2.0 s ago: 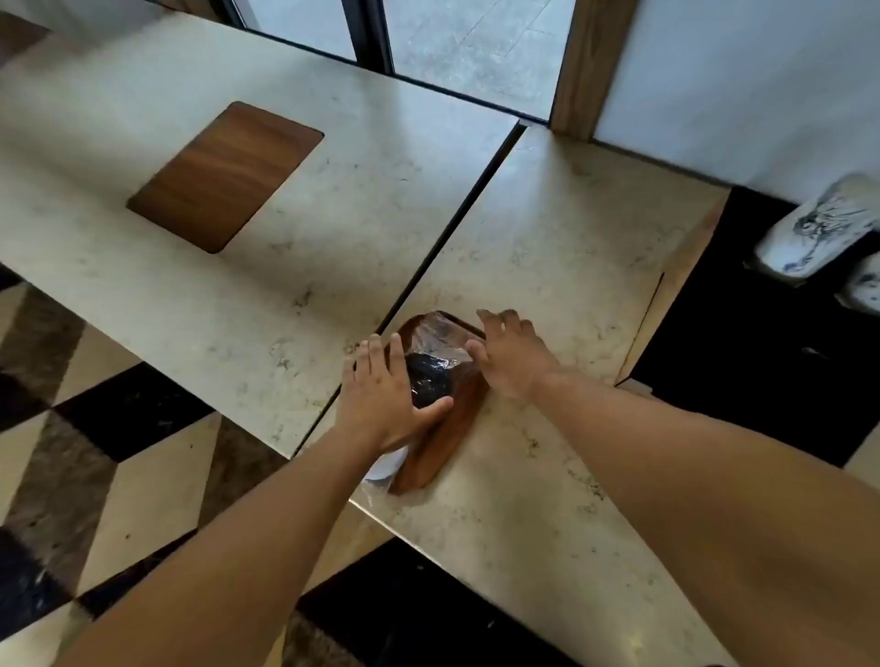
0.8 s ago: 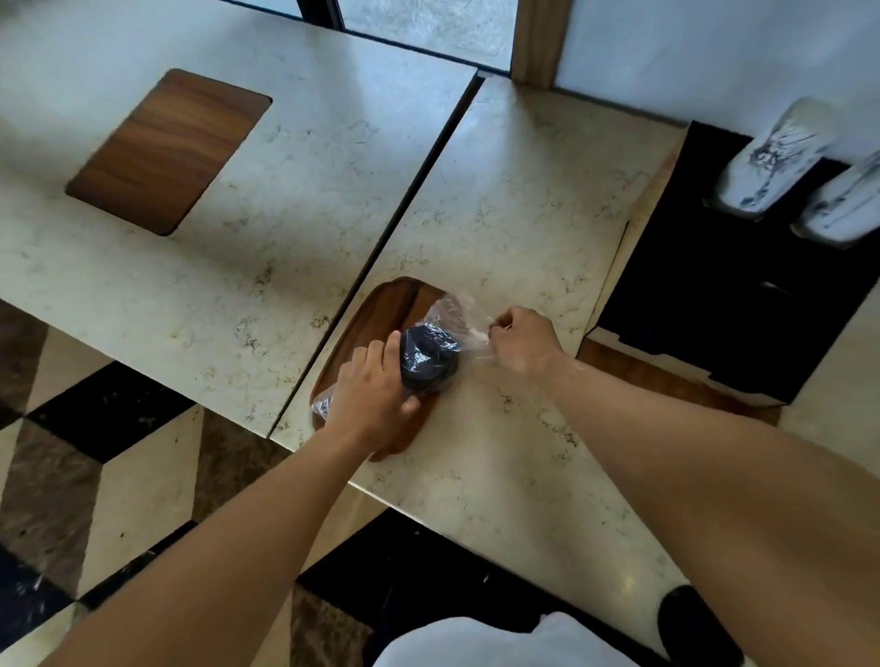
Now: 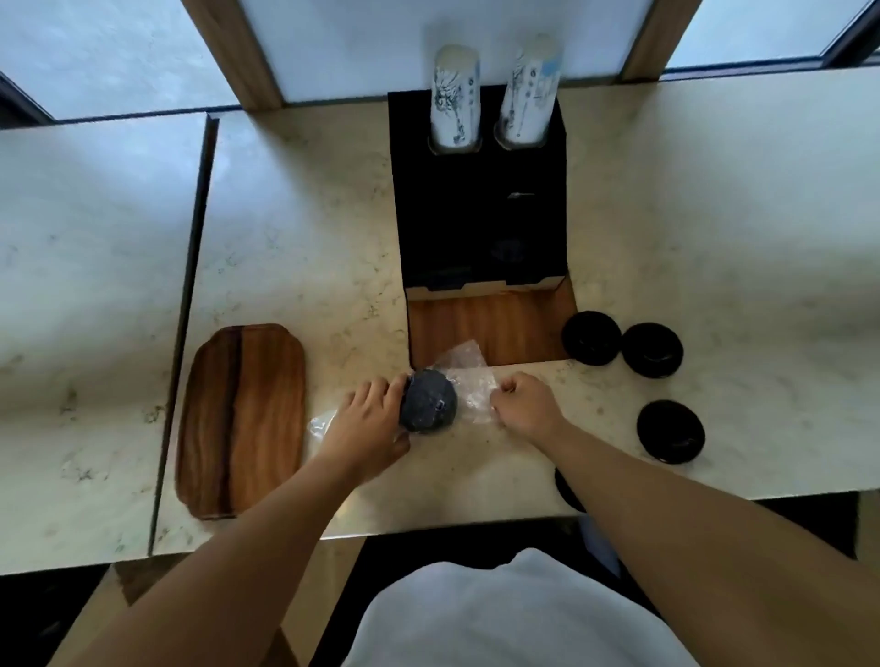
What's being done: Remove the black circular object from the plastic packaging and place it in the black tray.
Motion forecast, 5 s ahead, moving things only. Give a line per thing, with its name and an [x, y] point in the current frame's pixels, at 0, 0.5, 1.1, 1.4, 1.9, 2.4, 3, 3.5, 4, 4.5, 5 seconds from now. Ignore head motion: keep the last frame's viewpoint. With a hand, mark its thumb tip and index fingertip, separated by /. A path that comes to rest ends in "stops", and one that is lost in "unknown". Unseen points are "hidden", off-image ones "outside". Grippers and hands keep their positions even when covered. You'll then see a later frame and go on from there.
black round sip lid: [428, 400] [426, 410] [451, 413] [455, 414] [454, 414] [454, 412] [455, 414] [454, 412] [447, 406] [430, 411] [428, 413]
white round sip lid: hidden hidden [352, 434] [352, 434] [352, 434] [352, 434] [352, 434] [352, 434] [352, 434] [331, 435] hidden
left hand: [409, 435]/[399, 376] [424, 445]/[400, 373] [478, 417]/[444, 361] [472, 417]/[440, 369] [472, 421]/[438, 372] [473, 421]/[438, 372] [476, 422]/[440, 371] [480, 418]/[444, 365] [477, 417]/[444, 355] [439, 443]/[396, 371] [430, 452]/[396, 394]
right hand: [495, 395]/[495, 400] [494, 398]/[503, 392] [475, 396]/[484, 396] [473, 398]/[480, 402] [471, 398]/[476, 408] [492, 386]/[495, 394] [534, 362]/[536, 376] [509, 371]/[498, 372] [503, 378]/[489, 382] [488, 393]/[480, 388] [465, 400]/[465, 396]

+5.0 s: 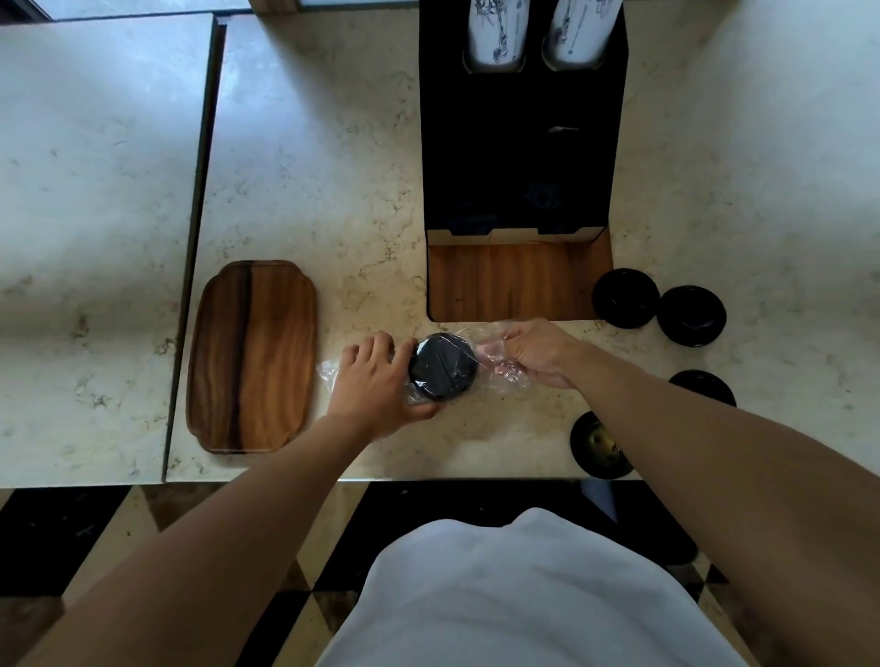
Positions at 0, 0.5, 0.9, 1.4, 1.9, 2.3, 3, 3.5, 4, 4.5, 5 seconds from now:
clear plastic bag: [432, 366] [430, 366] [428, 364] [431, 362] [435, 366] [438, 368] [449, 361] [457, 362] [459, 342] [460, 335] [459, 333]
black round sip lid: [443, 366] [440, 366] [439, 364] [455, 361] [479, 361] [483, 362] [562, 292] [568, 242] [569, 177] [554, 166] [551, 172]
left hand: [442, 406]/[410, 344] [440, 406]/[406, 343] [441, 404]/[402, 346] [443, 399]/[406, 346] [442, 397]/[406, 348] [438, 400]/[407, 350] [435, 396]/[407, 351] [444, 392]/[425, 338] [444, 373]/[427, 320] [442, 359]/[426, 306] [442, 361]/[425, 311]
right hand: [483, 355]/[483, 351] [461, 361]/[464, 358] [455, 365]/[464, 358] [476, 354]/[474, 354] [495, 363]/[496, 346] [501, 363]/[502, 351] [580, 298]/[572, 301] [581, 255]/[577, 257] [572, 190]/[573, 198] [556, 173]/[571, 192] [553, 180]/[568, 195]

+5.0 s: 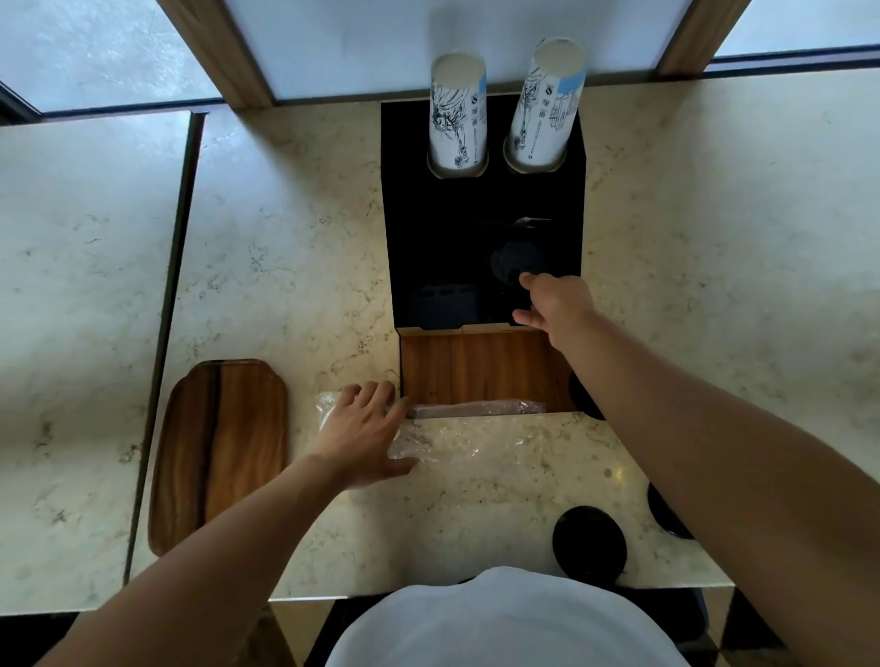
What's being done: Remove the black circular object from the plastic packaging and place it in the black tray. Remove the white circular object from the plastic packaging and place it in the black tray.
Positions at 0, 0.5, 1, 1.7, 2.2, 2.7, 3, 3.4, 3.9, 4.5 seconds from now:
left hand: [417, 463]/[400, 404] [417, 461]/[399, 406] [417, 461]/[398, 406] [418, 462]/[400, 405] [419, 461]/[400, 404] [419, 462]/[400, 406] [418, 462]/[399, 406] [418, 463]/[400, 407] [427, 458]/[404, 398] [419, 473]/[383, 385]
right hand: [522, 274]/[539, 283] [520, 279]/[533, 286] [529, 278]/[539, 281] [537, 267]/[546, 276] [512, 262]/[549, 241] [496, 302]/[539, 240] [503, 307]/[534, 242] [498, 305]/[542, 237] [561, 324]/[552, 323] [519, 413]/[496, 407]

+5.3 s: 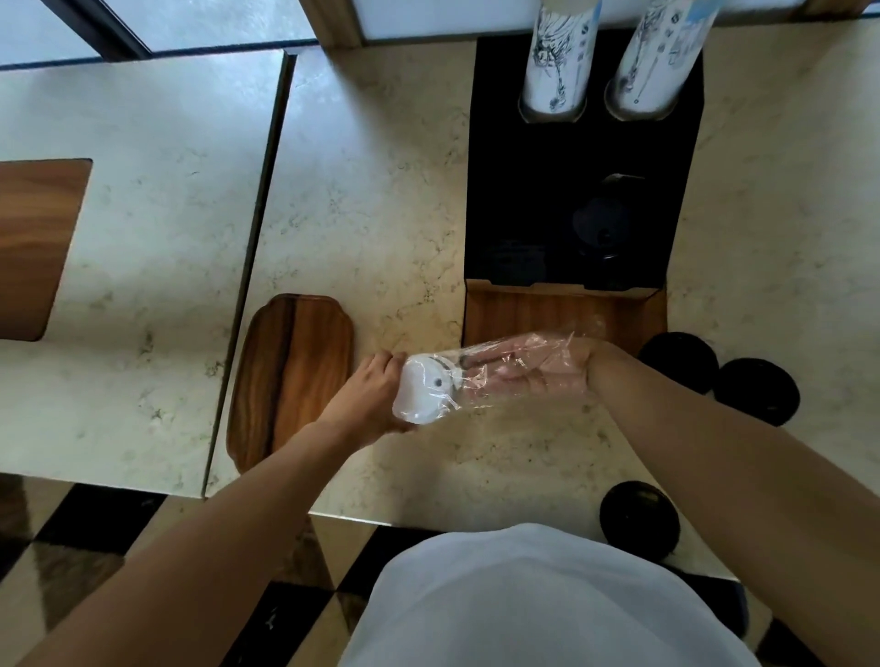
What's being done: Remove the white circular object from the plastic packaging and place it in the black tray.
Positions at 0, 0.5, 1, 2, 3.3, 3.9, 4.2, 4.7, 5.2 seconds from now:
clear plastic bag: [478, 374] [488, 376] [493, 379] [454, 403] [444, 415] [435, 418] [432, 418] [395, 449] [376, 435]
white round sip lid: [426, 388] [438, 387] [450, 386] [494, 399] [515, 402] [519, 398] [530, 374] [520, 341] [489, 345]
left hand: [415, 435]/[402, 358] [416, 411]/[404, 385] [412, 409]/[407, 394] [397, 416]/[397, 399] [428, 427]/[419, 416] [437, 428]/[455, 399] [441, 432]/[446, 386] [409, 407]/[383, 383] [392, 379]/[380, 378]

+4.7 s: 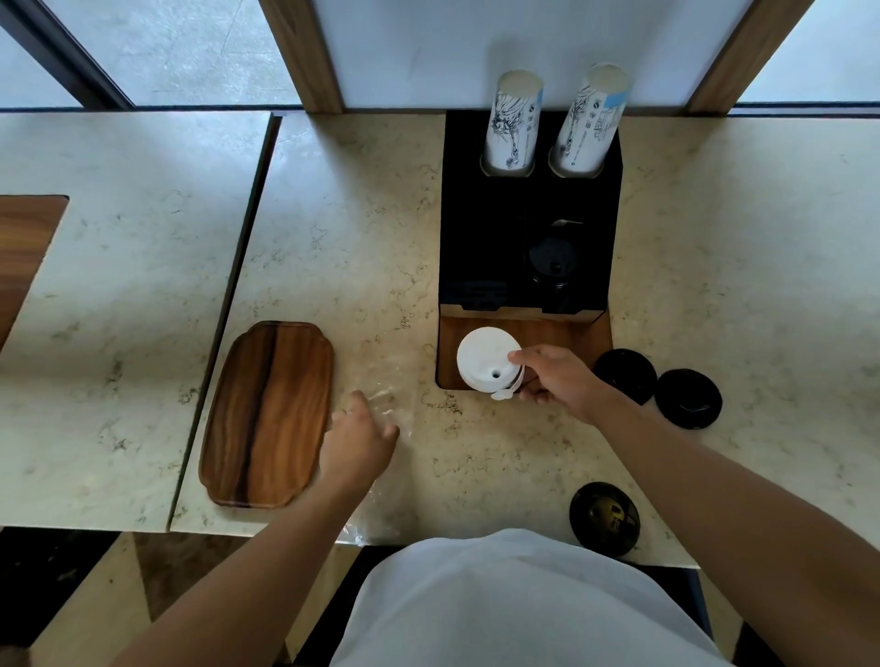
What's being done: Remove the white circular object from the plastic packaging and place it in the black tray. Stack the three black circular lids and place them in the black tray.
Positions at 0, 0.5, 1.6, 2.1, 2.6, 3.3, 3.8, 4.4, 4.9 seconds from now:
clear plastic bag: [378, 461] [362, 444] [371, 437] stops
white round sip lid: [490, 359] [463, 362] [485, 261] [481, 259] [477, 265] stops
black plastic cup lid: [605, 518] [605, 518] [605, 518] [605, 518] [605, 518] [605, 518] [605, 518] [604, 515] [610, 492]
left hand: [389, 424]/[363, 403] [374, 396]/[362, 395] [455, 274]/[466, 269] [461, 237]/[467, 259] [451, 230]/[464, 253] [459, 285]/[467, 294] [507, 393]/[512, 397] [578, 508]/[562, 496] [595, 491]/[575, 462]
right hand: [510, 355]/[511, 361] [482, 360]/[485, 366] [502, 263]/[521, 261] [491, 276]/[499, 269] [481, 282]/[486, 277] [523, 311]/[527, 301] [607, 441]/[606, 426] [627, 511]/[628, 493] [645, 490]/[648, 480]

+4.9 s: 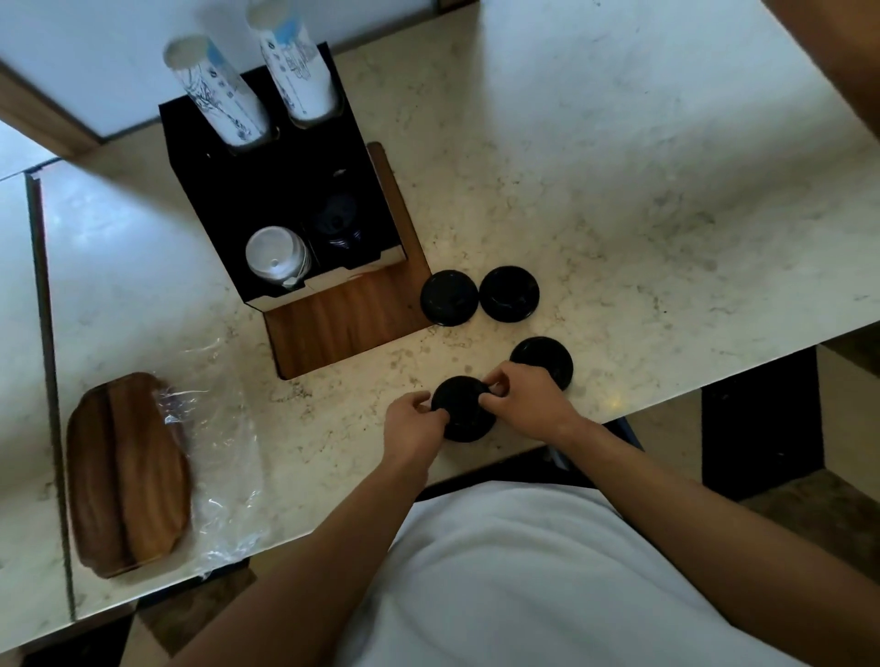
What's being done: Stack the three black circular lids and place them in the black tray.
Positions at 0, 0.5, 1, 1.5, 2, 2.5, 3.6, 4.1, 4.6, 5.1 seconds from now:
black plastic cup lid: [463, 408] [476, 384] [465, 380] [445, 381] [445, 387] [442, 380] [390, 358] [382, 363] [399, 357] [415, 358]
black plastic cup lid: [542, 362] [542, 362] [541, 365] [511, 355] [447, 381] [442, 376] [387, 353] [380, 358] [396, 354] [413, 355]
black plastic cup lid: [448, 297] [448, 297] [448, 297] [448, 297] [448, 297] [448, 297] [444, 295] [391, 321] [397, 351] [414, 353]
left hand: [443, 414]/[427, 394] [463, 383]/[453, 368] [450, 370]/[450, 374] [426, 374]/[429, 375] [415, 380]/[434, 376] [432, 377]/[438, 373] [362, 360]/[372, 352] [357, 364]/[372, 356] [371, 353]/[385, 350] [392, 358]/[400, 350]
right hand: [484, 394]/[489, 383] [522, 367]/[518, 371] [535, 395]/[556, 333] [501, 387]/[528, 333] [446, 417]/[457, 348] [443, 405]/[450, 344] [441, 319]/[447, 285] [383, 351]/[393, 308] [387, 383]/[395, 337] [437, 336]/[432, 329]

